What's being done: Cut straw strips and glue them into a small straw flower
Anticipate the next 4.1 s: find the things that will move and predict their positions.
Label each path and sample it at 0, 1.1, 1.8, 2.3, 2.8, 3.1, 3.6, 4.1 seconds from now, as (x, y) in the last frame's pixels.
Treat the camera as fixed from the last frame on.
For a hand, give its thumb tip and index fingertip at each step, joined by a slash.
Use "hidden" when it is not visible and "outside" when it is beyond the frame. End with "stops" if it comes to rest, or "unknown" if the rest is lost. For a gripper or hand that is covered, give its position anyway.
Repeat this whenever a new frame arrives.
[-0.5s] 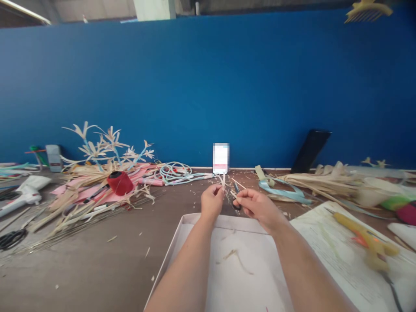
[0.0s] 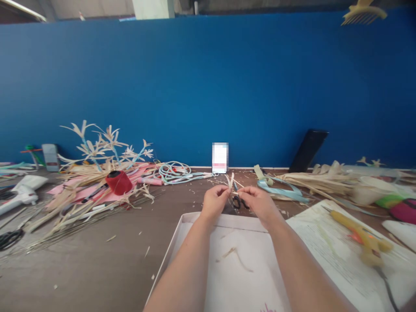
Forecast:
short straw strip: (235, 192) (233, 187) (238, 186) stops
right hand: (239, 192)/(238, 193) (238, 188)/(238, 191) (238, 188)/(236, 191) (239, 187)/(238, 190) (238, 188)/(239, 190) (238, 187)/(239, 190) (237, 189)/(238, 188) (247, 186)/(251, 181)

